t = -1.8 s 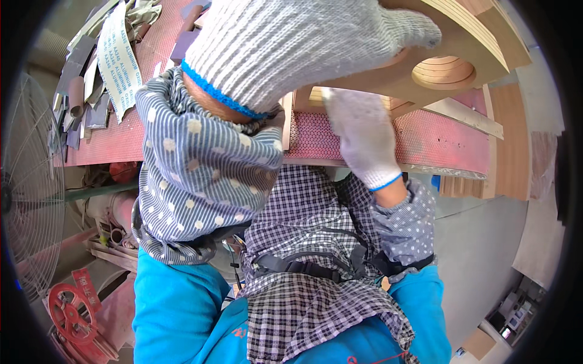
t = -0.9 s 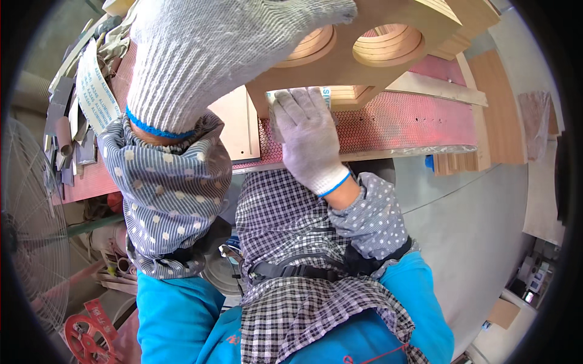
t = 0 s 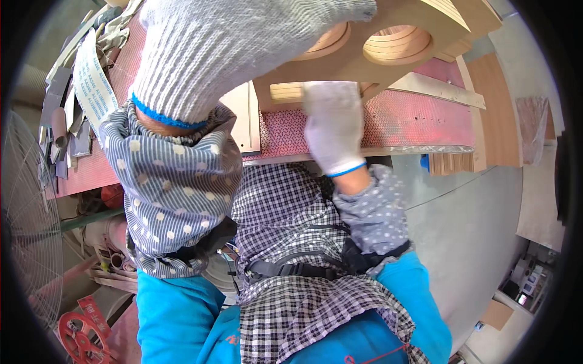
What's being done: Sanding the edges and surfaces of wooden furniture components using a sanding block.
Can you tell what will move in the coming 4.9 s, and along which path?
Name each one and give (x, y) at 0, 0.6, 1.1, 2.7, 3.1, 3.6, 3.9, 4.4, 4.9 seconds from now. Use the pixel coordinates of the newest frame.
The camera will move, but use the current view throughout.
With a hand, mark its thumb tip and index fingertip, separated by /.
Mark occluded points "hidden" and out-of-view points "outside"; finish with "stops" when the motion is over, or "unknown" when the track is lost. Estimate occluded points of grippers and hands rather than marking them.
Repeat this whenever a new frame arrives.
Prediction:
stack of wooden panels with cutouts: (351, 59) (342, 57) (350, 58) (332, 56) (340, 54) (330, 42) (325, 35) (327, 48) (339, 52)
maroon sandpaper pad: (328, 86) (324, 85) (293, 88) (319, 84) (326, 82) (283, 81) (281, 78) (314, 79) (303, 91)
left hand: (365, 11)/outside outside (367, 11)/outside outside (319, 1)/outside outside outside outside outside
right hand: (310, 107)/(307, 86) (300, 112)/(290, 89) (298, 114)/(292, 88) (305, 108)/(305, 93) (306, 104)/(309, 86) (278, 113)/(281, 84) (285, 108)/(287, 80) (296, 108)/(297, 81) (302, 101)/(303, 85)

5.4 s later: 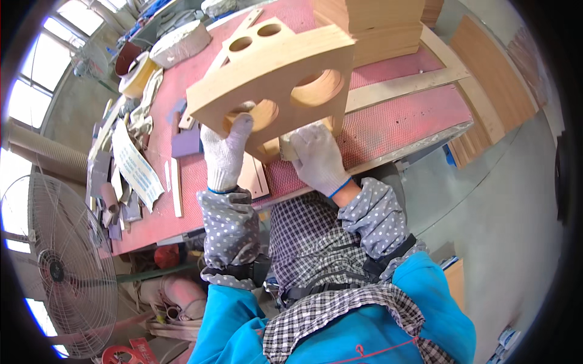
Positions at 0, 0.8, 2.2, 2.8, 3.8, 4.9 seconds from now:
stack of wooden panels with cutouts: (282, 98) (360, 128) (327, 122) (316, 127) (309, 119) (306, 119)
maroon sandpaper pad: (288, 146) hidden (425, 125) (406, 116) (390, 118) (379, 111)
left hand: (249, 115)/(238, 101) (391, 111)/(360, 80) (302, 120)/(292, 105) (286, 123)/(281, 106) (282, 116)/(260, 87) (298, 103)/(285, 84)
right hand: (296, 151)/(295, 139) (318, 186)/(307, 164) (422, 134)/(420, 141) (398, 122)/(399, 106) (378, 124)/(379, 108) (391, 134)/(384, 112)

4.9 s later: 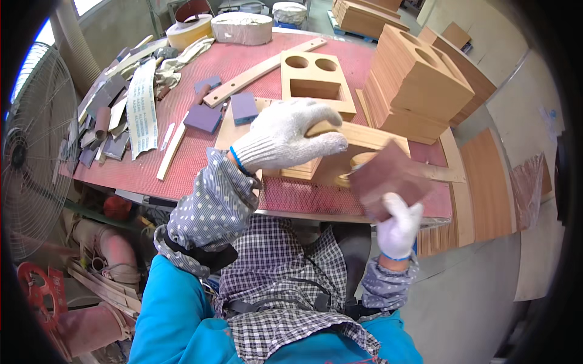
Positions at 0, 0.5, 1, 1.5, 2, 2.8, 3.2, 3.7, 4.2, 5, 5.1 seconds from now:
stack of wooden panels with cutouts: (335, 158) (370, 142) (380, 145) (379, 147) (373, 145) (348, 140) (337, 157) (336, 159) (339, 156) (340, 154) (344, 158)
maroon sandpaper pad: (389, 180) (348, 159) (348, 159) (346, 165) (344, 170) (352, 178) (317, 192) (288, 184) (281, 184) (273, 180) (277, 182)
left hand: (337, 142)/(333, 121) (331, 136)/(325, 127) (331, 138)/(326, 131) (331, 140)/(328, 131) (329, 149)/(320, 138) (327, 152)/(326, 128) (332, 145)/(333, 113) (333, 149)/(334, 121) (331, 150)/(333, 123) (325, 157)/(321, 124) (327, 161)/(321, 129)
right hand: (390, 202)/(393, 182) (341, 183)/(342, 166) (382, 182)/(351, 156) (380, 178)/(358, 158) (394, 174)/(356, 156) (350, 190)/(349, 178) (316, 203)/(324, 183) (295, 183)/(295, 164) (284, 188)/(291, 169) (276, 189)/(287, 168) (277, 193)/(288, 172)

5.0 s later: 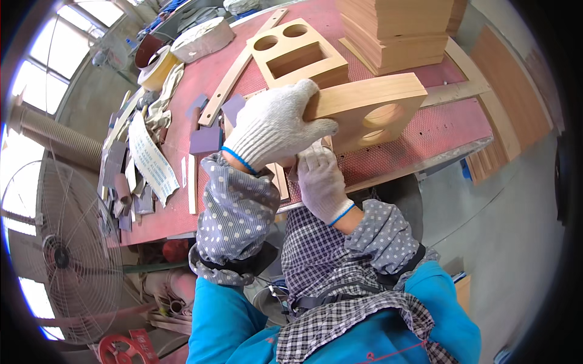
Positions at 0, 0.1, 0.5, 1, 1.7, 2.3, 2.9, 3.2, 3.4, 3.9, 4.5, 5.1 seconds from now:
stack of wooden panels with cutouts: (344, 116) (351, 119) (351, 118) (353, 114) (359, 116) (353, 116) (350, 114) (354, 112) (350, 114) (351, 112) (356, 113) (347, 112)
maroon sandpaper pad: (297, 167) (301, 167) (303, 168) (306, 169) (312, 171) (310, 169) (307, 167) (306, 166) (306, 167) (304, 170) (308, 166) (301, 163)
left hand: (330, 128)/(311, 95) (334, 131)/(314, 99) (336, 127)/(315, 95) (342, 122)/(322, 91) (342, 119)/(321, 87) (341, 121)/(320, 87) (341, 119)/(320, 82) (343, 117)/(321, 86) (341, 117)/(320, 87) (340, 114)/(317, 87) stops
right hand: (304, 175)/(306, 150) (306, 177)/(308, 152) (305, 171)/(308, 150) (312, 164)/(313, 156) (312, 172)/(312, 153) (310, 175)/(312, 162) (309, 171)/(313, 167) (313, 170)/(313, 157) (316, 172)/(316, 163) (309, 173)/(311, 156) (309, 170)/(310, 152) (307, 165)/(306, 164)

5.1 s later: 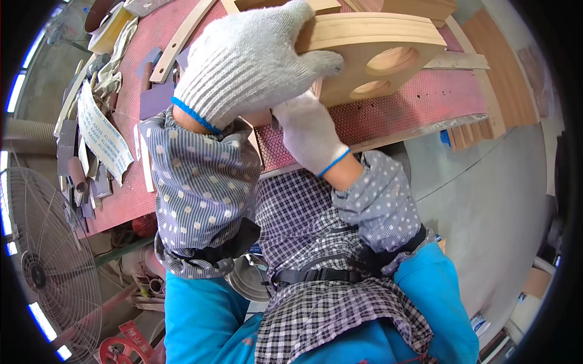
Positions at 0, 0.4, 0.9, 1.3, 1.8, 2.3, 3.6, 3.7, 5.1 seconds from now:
maroon sandpaper pad: (275, 120) (275, 124) (285, 129) (280, 125) (282, 125) (283, 125) hidden hidden (278, 119)
left hand: (334, 65)/(301, 26) (333, 63)/(301, 25) (338, 64)/(306, 22) (338, 64)/(305, 18) (332, 60)/(298, 27) (337, 61)/(306, 21) (342, 62)/(312, 30) (339, 60)/(309, 27) (332, 61)/(302, 23)
right hand: (282, 123)/(281, 121) (285, 130)/(281, 118) (283, 136)/(280, 115) (289, 128)/(287, 119) (286, 127)/(284, 118) (289, 123)/(287, 118) (297, 126)/(293, 117) (295, 126)/(290, 115) (287, 132)/(282, 113)

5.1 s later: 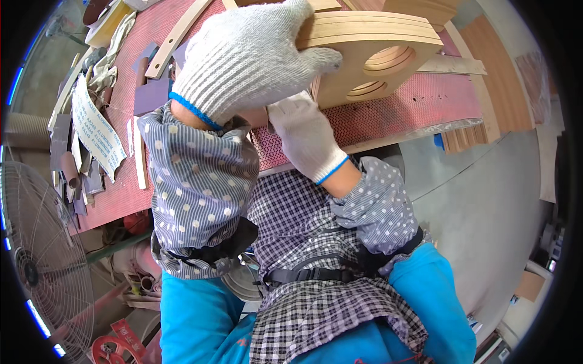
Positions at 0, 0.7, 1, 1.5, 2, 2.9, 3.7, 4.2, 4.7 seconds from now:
maroon sandpaper pad: (271, 118) (270, 119) (269, 120) (268, 120) (281, 125) (269, 108) (278, 119) (279, 112) hidden
right hand: (280, 132)/(276, 112) (279, 130)/(277, 109) (282, 128)/(281, 110) (290, 132)/(288, 119) (285, 134)/(284, 120) (275, 128)/(277, 112) (283, 134)/(282, 113) (286, 130)/(281, 106) (283, 118)/(278, 105)

